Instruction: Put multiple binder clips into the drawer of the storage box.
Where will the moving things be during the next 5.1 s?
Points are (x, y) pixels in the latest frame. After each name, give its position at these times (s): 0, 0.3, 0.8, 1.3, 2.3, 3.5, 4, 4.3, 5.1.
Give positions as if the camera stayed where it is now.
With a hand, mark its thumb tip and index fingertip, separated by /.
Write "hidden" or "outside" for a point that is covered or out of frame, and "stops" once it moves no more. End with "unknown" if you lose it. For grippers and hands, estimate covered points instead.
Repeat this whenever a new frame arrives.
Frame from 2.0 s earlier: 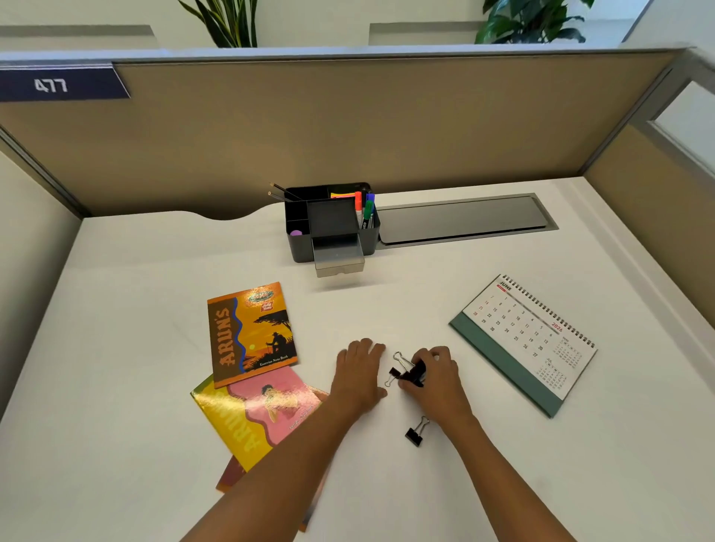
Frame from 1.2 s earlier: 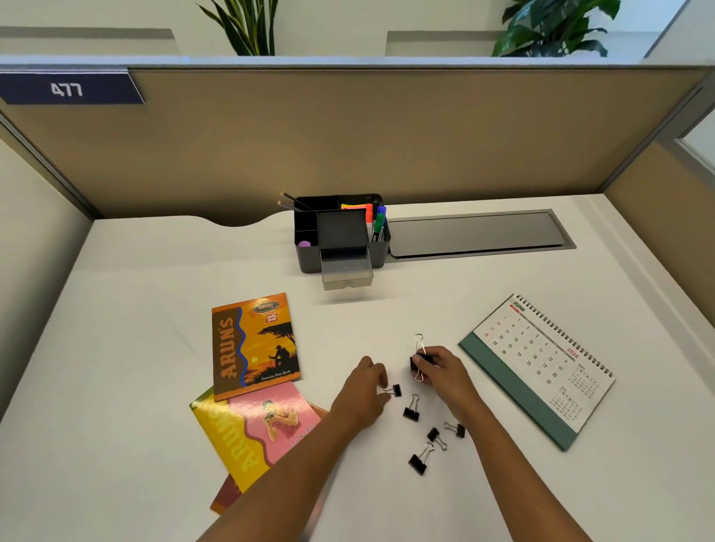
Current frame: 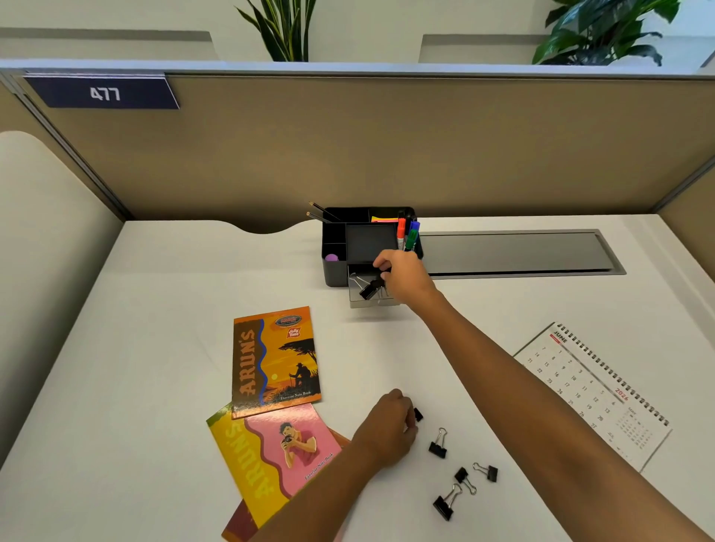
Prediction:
black binder clip: (438, 448) (438, 448) (438, 448) (437, 446) (398, 299) hidden hidden hidden hidden
small black binder clip: (463, 476) (463, 476) (463, 476) (463, 476) (463, 476) (463, 476) (463, 476) (463, 476) (442, 463)
small black binder clip: (490, 473) (490, 473) (490, 473) (490, 473) (490, 473) (490, 473) (488, 472) (485, 467) (477, 454)
black binder clip: (444, 506) (444, 506) (444, 506) (444, 506) (444, 506) (450, 513) (465, 507) (465, 507) (436, 467)
left hand: (411, 420)/(411, 418) (406, 416)/(411, 414) (396, 415)/(406, 404) (421, 426)/(430, 404) (366, 288)/(360, 265) (456, 516)/(463, 450) (448, 509)/(456, 479) (469, 534)/(481, 471) (432, 470)/(439, 472)
right hand: (388, 278)/(378, 265) (408, 266)/(400, 260) (449, 325)/(443, 321) (429, 455)/(448, 431) (392, 301)/(402, 286) (481, 464)/(485, 439) (488, 477)/(481, 469) (499, 462)/(492, 453) (477, 447)/(471, 441)

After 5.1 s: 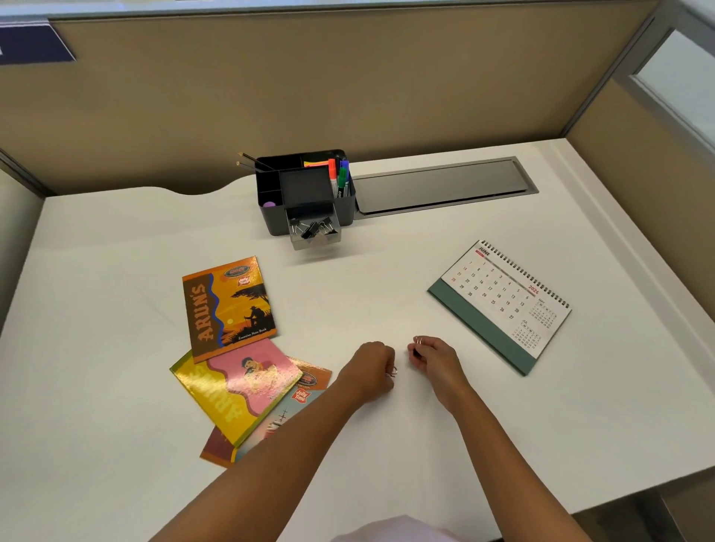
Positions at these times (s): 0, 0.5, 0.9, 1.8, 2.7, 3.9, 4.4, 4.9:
small black binder clip: (393, 371) (361, 343) (337, 322) hidden hidden hidden hidden hidden
small black binder clip: (417, 353) (403, 341) hidden hidden hidden hidden hidden hidden
black binder clip: (383, 369) (367, 354) (362, 350) (374, 306) (303, 221) hidden hidden hidden
left hand: (380, 372)/(385, 371) (352, 341)/(361, 338) (338, 326)/(345, 319) (360, 300)/(351, 276) (332, 324)/(303, 278) stops
right hand: (417, 348)/(411, 344) (401, 345)/(398, 338) (351, 348)/(371, 339) (375, 292)/(362, 292) (311, 211)/(308, 211) (307, 230)/(299, 216) (298, 248)/(295, 219) (291, 239)/(288, 224)

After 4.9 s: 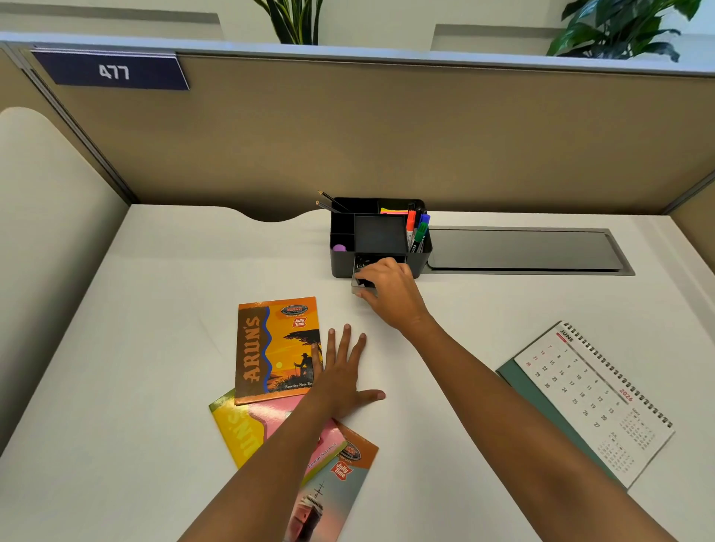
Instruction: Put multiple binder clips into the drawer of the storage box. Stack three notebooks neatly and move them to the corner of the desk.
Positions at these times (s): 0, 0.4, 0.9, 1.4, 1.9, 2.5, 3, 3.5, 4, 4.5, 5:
translucent storage box drawer: (375, 282) (379, 275) (376, 267) (375, 262) stops
orange Arun's notebook: (278, 349) (278, 349) (278, 349) (278, 349) (280, 347) (287, 350) (276, 401) (288, 412) (319, 445) (317, 468) (331, 437)
yellow and pink notebook: (275, 430) (275, 430) (275, 430) (275, 430) (275, 430) (275, 430) (282, 472) (297, 493) outside outside (329, 532)
grey-blue notebook with ship picture: (314, 494) (314, 494) (314, 494) (314, 494) (314, 494) (314, 494) (314, 494) (314, 494) (314, 494) outside (322, 453)
left hand: (387, 390)/(362, 331) (386, 391)/(361, 331) (386, 391)/(361, 331) (385, 389)/(359, 331) (331, 356)/(309, 326) (283, 354)/(239, 348) (258, 398)/(222, 417) (257, 411)/(244, 431) (316, 427)/(282, 428) (316, 446)/(277, 445) (330, 410)/(317, 406)
right hand: (358, 289)/(357, 273) (384, 289)/(385, 279) (382, 264)/(384, 245) (377, 263)/(381, 247) (371, 324)/(374, 307) (302, 379)/(328, 342) (300, 421)/(314, 382) (296, 446)/(319, 404) (324, 482)/(363, 455) (334, 492)/(370, 461) (327, 446)/(356, 417)

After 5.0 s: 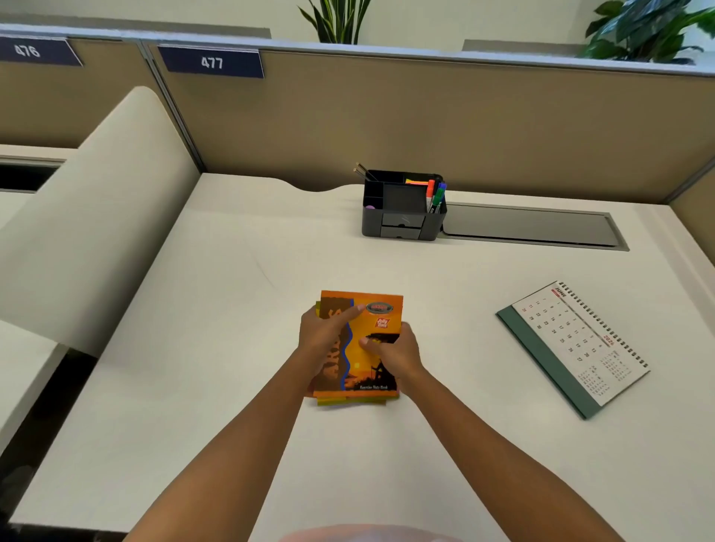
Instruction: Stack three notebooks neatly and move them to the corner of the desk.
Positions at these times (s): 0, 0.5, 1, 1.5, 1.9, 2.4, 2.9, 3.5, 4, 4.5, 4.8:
orange Arun's notebook: (356, 343) (355, 298) (356, 285) (359, 293) (360, 294) (362, 295) (362, 295) (357, 286) (316, 267) (298, 228) (295, 217)
yellow and pink notebook: (353, 400) (356, 268) (356, 265) (359, 274) (360, 275) (362, 280) (363, 279) (358, 264) hidden hidden hidden
grey-blue notebook with ship picture: (349, 355) (356, 267) (356, 265) (359, 276) (361, 276) (363, 281) (364, 281) (360, 268) hidden hidden hidden
left hand: (360, 303)/(350, 306) (314, 257)/(330, 266) (321, 265)/(339, 269) (325, 266)/(341, 278) (341, 270)/(341, 277) (343, 300)/(340, 283) (336, 304)/(339, 280) (327, 299)/(333, 284) (297, 266)/(288, 270) (285, 230)/(274, 236) (278, 218)/(271, 224)
right hand: (355, 338)/(377, 327) (365, 272)/(375, 276) (394, 254)/(385, 269) (395, 267)/(381, 276) (384, 270)/(383, 278) (385, 303)/(385, 281) (386, 303)/(385, 282) (378, 299)/(378, 282) (333, 283)/(332, 282) (317, 241)/(319, 235) (312, 227)/(316, 226)

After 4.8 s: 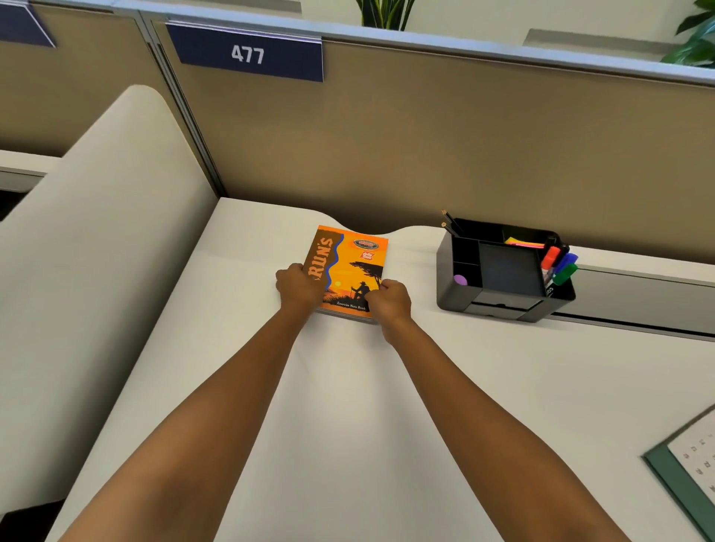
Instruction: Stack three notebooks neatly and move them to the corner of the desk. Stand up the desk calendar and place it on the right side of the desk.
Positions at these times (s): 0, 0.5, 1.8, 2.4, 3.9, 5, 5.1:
orange Arun's notebook: (345, 273) (342, 263) (338, 252) stops
spiral desk calendar with green base: (695, 472) (695, 472) (695, 472) (695, 472) (617, 453) outside outside
left hand: (324, 276)/(312, 280) (322, 273)/(309, 271) (386, 396)/(374, 351) (514, 446)/(508, 395) (694, 446)/(640, 436) outside outside
right hand: (371, 292)/(374, 288) (367, 287)/(374, 281) (465, 393)/(478, 375) (634, 448)/(653, 435) outside outside outside

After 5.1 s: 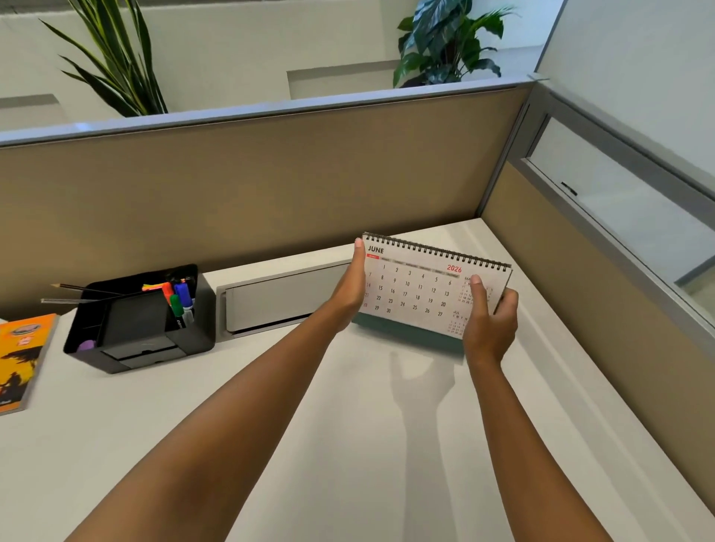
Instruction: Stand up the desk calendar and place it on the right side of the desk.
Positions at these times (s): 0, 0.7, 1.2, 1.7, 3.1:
spiral desk calendar with green base: (427, 293) (434, 279) stops
left hand: (362, 240)/(399, 256) (376, 239)/(391, 254) (386, 262)/(384, 272) (383, 268)/(383, 276) (388, 294)/(369, 287)
right hand: (480, 276)/(486, 287) (456, 300)/(483, 293) (453, 322)/(483, 306) (450, 329)/(478, 307) (453, 348)/(480, 325)

